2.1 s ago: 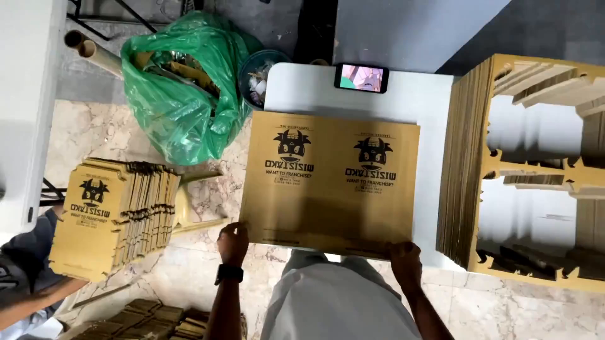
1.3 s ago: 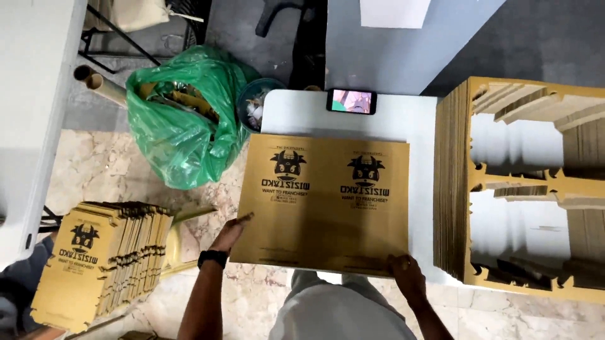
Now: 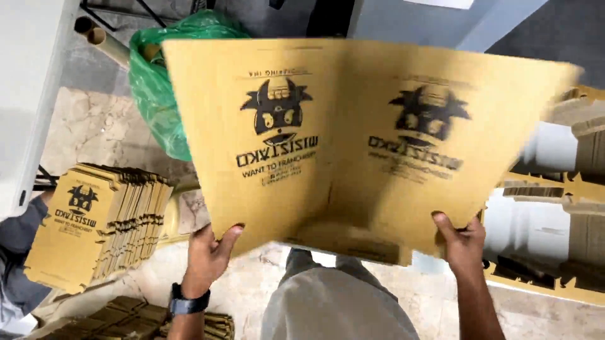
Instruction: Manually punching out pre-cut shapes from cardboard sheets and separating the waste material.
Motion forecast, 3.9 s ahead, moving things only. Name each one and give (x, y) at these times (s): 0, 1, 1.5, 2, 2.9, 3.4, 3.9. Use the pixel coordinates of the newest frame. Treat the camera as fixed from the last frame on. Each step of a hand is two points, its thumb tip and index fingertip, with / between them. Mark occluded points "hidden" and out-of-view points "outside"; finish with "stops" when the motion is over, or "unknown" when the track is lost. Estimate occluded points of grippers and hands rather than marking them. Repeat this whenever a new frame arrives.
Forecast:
printed pre-cut cardboard sheets: (345, 151) (323, 183) (323, 189) (322, 186) (316, 181) (319, 179) (320, 176)
left hand: (239, 234)/(227, 248) (248, 200)/(232, 199) (311, 253)/(310, 261) (335, 248)/(335, 252) (339, 247)/(339, 254) (340, 252)/(341, 263) (342, 261)/(345, 269)
right hand: (437, 214)/(447, 204) (370, 217)/(394, 216) (377, 223)/(393, 222) (378, 222)/(399, 218) (345, 253)/(357, 252) (343, 248)/(354, 249) (342, 244)/(352, 243)

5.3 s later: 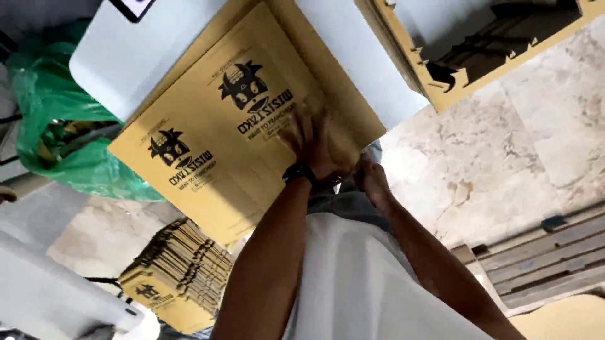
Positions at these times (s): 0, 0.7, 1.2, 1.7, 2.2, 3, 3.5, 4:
printed pre-cut cardboard sheets: (232, 132) (233, 129) (231, 132) (232, 135) (232, 136) (238, 148) (241, 150) (241, 155)
left hand: (354, 170)/(327, 106) (336, 164)/(328, 105) (327, 160)/(326, 106) (325, 160)/(326, 107) (340, 163)/(326, 106) (339, 141)/(299, 89) (338, 138)/(301, 87) (280, 93)/(233, 77)
right hand: (366, 151)/(354, 175) (364, 153)/(358, 180) (345, 162)/(366, 179) (347, 166)/(367, 178) (363, 167)/(370, 182) (348, 163)/(356, 159) (336, 115)/(350, 92) (280, 56)/(301, 46)

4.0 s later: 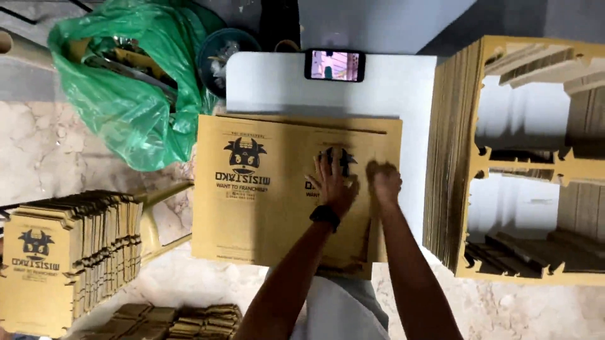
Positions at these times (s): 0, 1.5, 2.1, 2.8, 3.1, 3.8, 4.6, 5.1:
printed pre-cut cardboard sheets: (286, 196) (289, 188) (291, 187) (289, 181) (292, 182) (273, 188) (267, 198) (273, 197)
die-cut cardboard box blanks: hidden hidden hidden (335, 186) (336, 186) (320, 194) stops
left hand: (355, 183)/(338, 152) (351, 166)/(325, 137) (361, 208)/(355, 157) (362, 214)/(353, 161) (360, 212)/(354, 161) (306, 150)/(294, 118) (305, 142)/(299, 137) (301, 146)/(293, 140)
right hand: (371, 165)/(379, 168) (360, 181)/(365, 187) (381, 161)/(369, 162) (376, 164)/(374, 189) (381, 161)/(370, 179) (329, 185)/(330, 170) (316, 209)/(316, 203) (372, 186)/(390, 176)

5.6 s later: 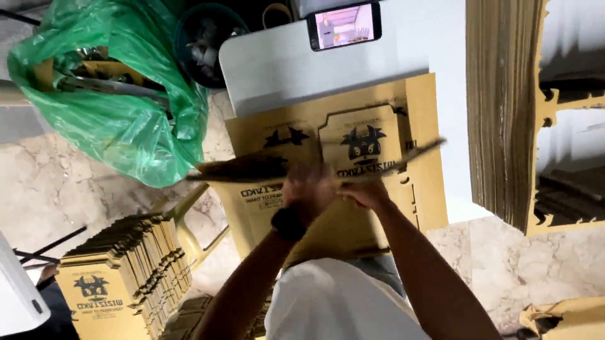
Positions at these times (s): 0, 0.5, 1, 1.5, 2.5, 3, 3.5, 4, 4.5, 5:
printed pre-cut cardboard sheets: (302, 194) (303, 183) (307, 206) (307, 209) (309, 192) (303, 197) (309, 224) (313, 203) (312, 181) (314, 190)
die-cut cardboard box blanks: (367, 179) (367, 172) (367, 168) (365, 174) (372, 174) (367, 175) (368, 181) (370, 187) (373, 200) (379, 207)
left hand: (331, 182)/(325, 183) (304, 184)/(306, 183) (331, 212)/(331, 211) (333, 207)/(333, 213) (308, 196)/(305, 201) (312, 182)/(314, 194) (324, 208)/(330, 209) (357, 172)/(327, 133) (320, 253)/(317, 248) (323, 250)/(316, 242)
right hand: (339, 189)/(346, 197) (344, 190)/(347, 197) (330, 185)/(344, 195) (344, 211)/(356, 217) (336, 200)/(349, 195) (332, 221)/(349, 230) (338, 232)/(347, 237) (332, 235)/(350, 240) (334, 241)/(358, 245) (338, 247)/(353, 239)

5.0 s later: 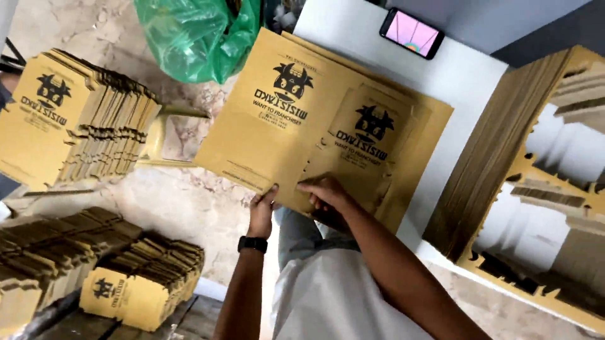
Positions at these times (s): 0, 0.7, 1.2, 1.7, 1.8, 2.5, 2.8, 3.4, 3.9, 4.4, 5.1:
left hand: (280, 183)/(276, 179) (281, 177)/(279, 179) (289, 186)/(286, 184) (278, 187)/(274, 201) (296, 199)/(286, 206) (301, 205)/(294, 208) (303, 206)/(291, 208) (287, 189)/(289, 203) (316, 193)/(312, 204) (289, 208)/(291, 192) (307, 214)/(306, 208)
right hand: (296, 184)/(309, 194) (295, 186)/(305, 195) (298, 183)/(307, 192) (296, 185)/(302, 193) (296, 185)/(302, 193) (294, 199)/(315, 208) (295, 191)/(315, 201) (310, 192)/(318, 201) (326, 212)/(325, 189) (309, 203)/(317, 210) (363, 236)/(374, 242)

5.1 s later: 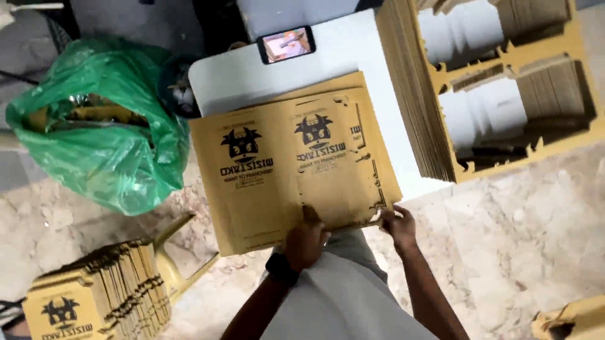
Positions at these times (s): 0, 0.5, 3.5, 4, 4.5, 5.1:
printed pre-cut cardboard sheets: (286, 172) (288, 173) hidden hidden (281, 168) (304, 169)
die-cut cardboard box blanks: (326, 162) (333, 167) outside (551, 91) (567, 81) (574, 64)
left hand: (328, 234)/(324, 229) (364, 242)/(361, 223) unknown
right hand: (382, 211)/(394, 207) (371, 213)/(380, 208) outside (570, 129)/(572, 129) (586, 121)/(579, 127) (457, 214)/(454, 210)

